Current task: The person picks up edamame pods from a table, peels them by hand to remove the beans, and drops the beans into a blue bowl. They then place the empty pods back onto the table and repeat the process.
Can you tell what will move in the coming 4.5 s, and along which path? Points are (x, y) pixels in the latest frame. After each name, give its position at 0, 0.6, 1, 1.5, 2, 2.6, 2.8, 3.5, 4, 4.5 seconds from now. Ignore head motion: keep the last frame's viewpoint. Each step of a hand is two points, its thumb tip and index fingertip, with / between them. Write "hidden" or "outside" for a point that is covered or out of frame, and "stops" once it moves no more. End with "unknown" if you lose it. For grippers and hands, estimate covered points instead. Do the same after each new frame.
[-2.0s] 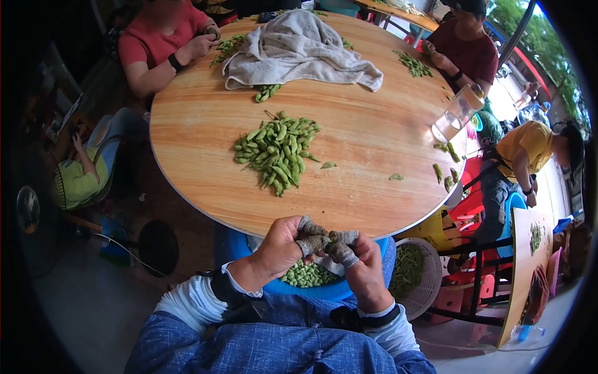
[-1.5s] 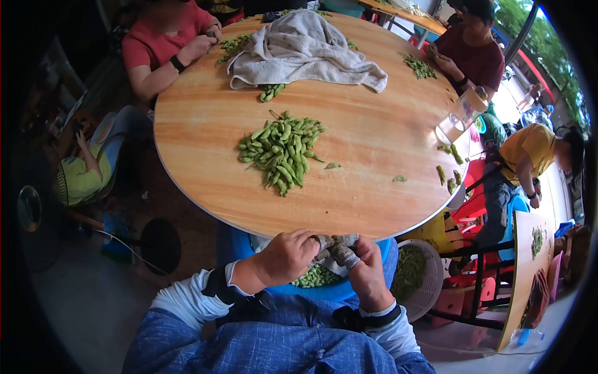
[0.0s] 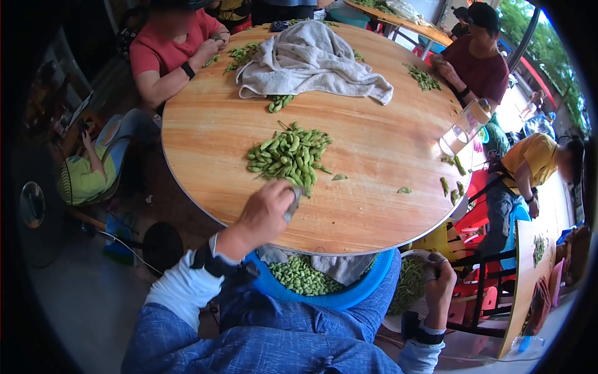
green edamame pod: hidden (323, 217) (337, 241) (333, 257) (332, 256) (330, 257) (333, 253) (331, 264) (331, 256) (330, 256)
left hand: (298, 204)/(298, 194) (314, 227)/(311, 209) (334, 255)/(337, 253) (320, 268)/(323, 263) (319, 265)/(320, 256) (326, 258)/(329, 255) (328, 264)/(329, 262) (323, 270)/(321, 279) (313, 253)/(325, 248) (321, 260)/(330, 253)
right hand: (429, 266)/(433, 256) (351, 236)/(343, 226) (350, 243)/(340, 236) (346, 258)/(339, 255) (343, 259)/(337, 256) (347, 260)/(338, 250) (341, 264)/(332, 254) (344, 264)/(338, 269) (346, 261)/(341, 261) (339, 264)/(334, 264)

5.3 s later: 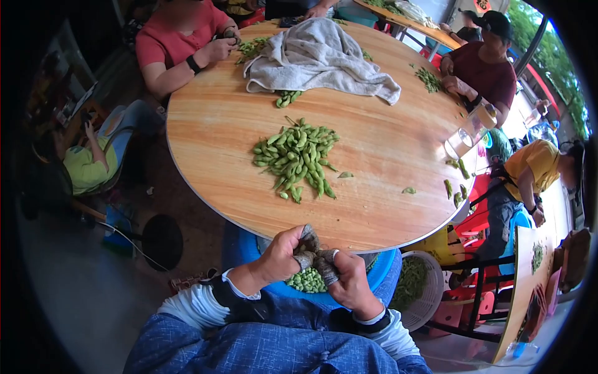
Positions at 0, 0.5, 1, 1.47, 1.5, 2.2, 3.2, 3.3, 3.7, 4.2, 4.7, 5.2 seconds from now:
green edamame pod: (316, 254) (427, 248) hidden hidden hidden hidden hidden hidden hidden hidden hidden hidden
green edamame pod: hidden hidden (286, 204) (286, 204) (288, 206) (332, 245) (336, 250) (336, 253) (332, 248) stops
left hand: (312, 257)/(317, 248) (281, 196)/(279, 191) (293, 243)/(290, 237) (284, 226)/(292, 215) (281, 221)/(290, 210) (323, 249)/(325, 249) (320, 260)/(322, 249) (326, 265)/(323, 257) (333, 252)/(329, 251) (332, 257)/(329, 253) (313, 256)/(321, 245) (312, 257)/(317, 249)
right hand: (323, 269)/(327, 267) (438, 252)/(432, 251) (443, 275)/(443, 275) (438, 266)/(437, 264) (437, 264)/(436, 262) (343, 255)/(335, 246) (348, 254)/(342, 248) (350, 255)/(340, 249) (345, 255)/(339, 244) (346, 252)/(340, 245) (343, 253)/(335, 248) (343, 254)/(334, 248)

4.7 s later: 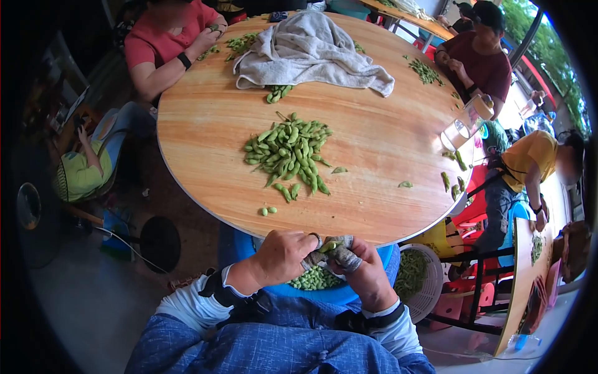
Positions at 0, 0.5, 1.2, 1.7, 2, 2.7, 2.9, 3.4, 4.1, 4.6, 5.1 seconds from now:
left hand: (307, 255)/(315, 244) (306, 256)/(311, 248) (307, 257)/(311, 251) (309, 260)/(312, 252) (307, 257)/(313, 251) (308, 257)/(312, 252) (308, 257)/(313, 252) (308, 260)/(313, 255) (318, 253)/(327, 258) (323, 255)/(328, 261) (281, 233)/(292, 228)
right hand: (338, 252)/(330, 247) (338, 253)/(329, 247) (338, 256)/(329, 248) (337, 255)/(328, 247) (341, 257)/(331, 250) (343, 256)/(332, 252) (343, 255)/(330, 251) (339, 255)/(329, 253) (335, 272)/(332, 255) (331, 263)/(330, 255) (334, 251)/(336, 241)

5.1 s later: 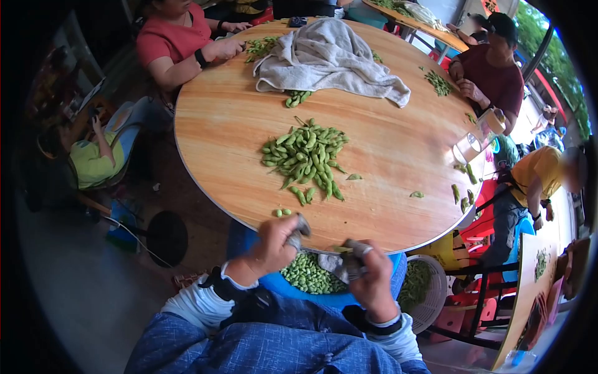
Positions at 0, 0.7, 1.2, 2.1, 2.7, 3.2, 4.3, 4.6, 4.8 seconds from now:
green edamame pod: (298, 195) (302, 195) (314, 210) (348, 249) (345, 248) (343, 252) (334, 258) (365, 266) (393, 270)
left hand: (295, 234)/(306, 231) (295, 196)/(296, 191) (307, 213)/(306, 205) (340, 252)/(342, 250) (319, 258)/(332, 244) (336, 251)/(339, 254) (329, 269)/(336, 264) (318, 269)/(329, 261) (308, 210)/(311, 202)
right hand: (346, 255)/(348, 245) (435, 272)/(435, 267) (352, 254)/(352, 240) (354, 260)/(348, 248) (349, 257)/(344, 249) (347, 260)/(343, 251) (341, 274)/(339, 265) (374, 271)/(372, 261) (425, 274)/(430, 265)

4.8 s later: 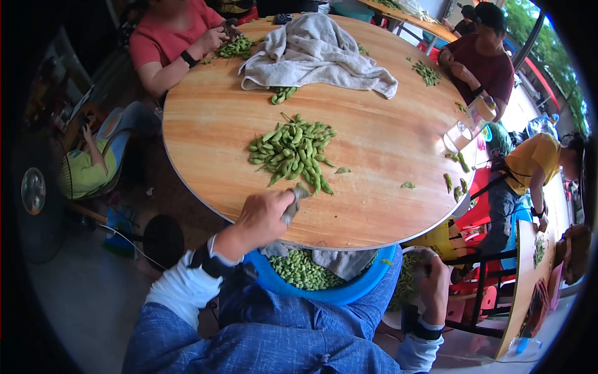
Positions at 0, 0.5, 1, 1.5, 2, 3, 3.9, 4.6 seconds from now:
green edamame pod: (303, 188) (312, 223) (320, 218) (328, 214) (319, 210) (331, 253) (332, 257) (321, 259)
left hand: (296, 206)/(299, 198) (313, 223)/(310, 215) (341, 252)/(342, 241) (324, 222)/(323, 222) (318, 221)/(318, 220) (324, 262)/(324, 262) (314, 268)/(320, 254) (324, 264)/(334, 255)
right hand: (420, 266)/(425, 256) (350, 246)/(347, 233) (360, 255)/(359, 239) (368, 269)/(372, 269) (361, 249)/(364, 244) (337, 267)/(329, 256) (336, 263)/(332, 251) (331, 274)/(331, 264)

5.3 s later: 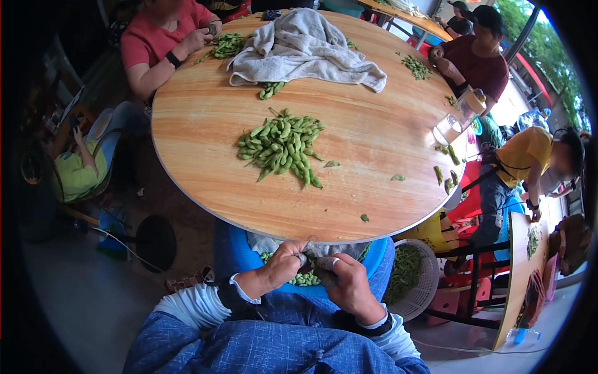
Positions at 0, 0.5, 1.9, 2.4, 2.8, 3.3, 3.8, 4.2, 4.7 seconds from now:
green edamame pod: hidden hidden (331, 237) (332, 233) (329, 244) (331, 246) (328, 248) (325, 250) (322, 251)
left hand: (312, 262)/(326, 252) (293, 201)/(309, 193) (325, 240)/(323, 243) (327, 246)/(324, 238) (327, 257)/(320, 254) (329, 246)/(319, 255) (311, 250)/(310, 250) (308, 258)/(322, 251) (317, 258)/(320, 234)
right hand: (323, 273)/(324, 268) (330, 247)/(329, 232) (341, 245)/(332, 237) (339, 240)/(335, 232) (342, 249)/(331, 238) (339, 256)/(331, 246) (327, 263)/(329, 256) (324, 264)/(323, 257) (330, 257)/(327, 250)

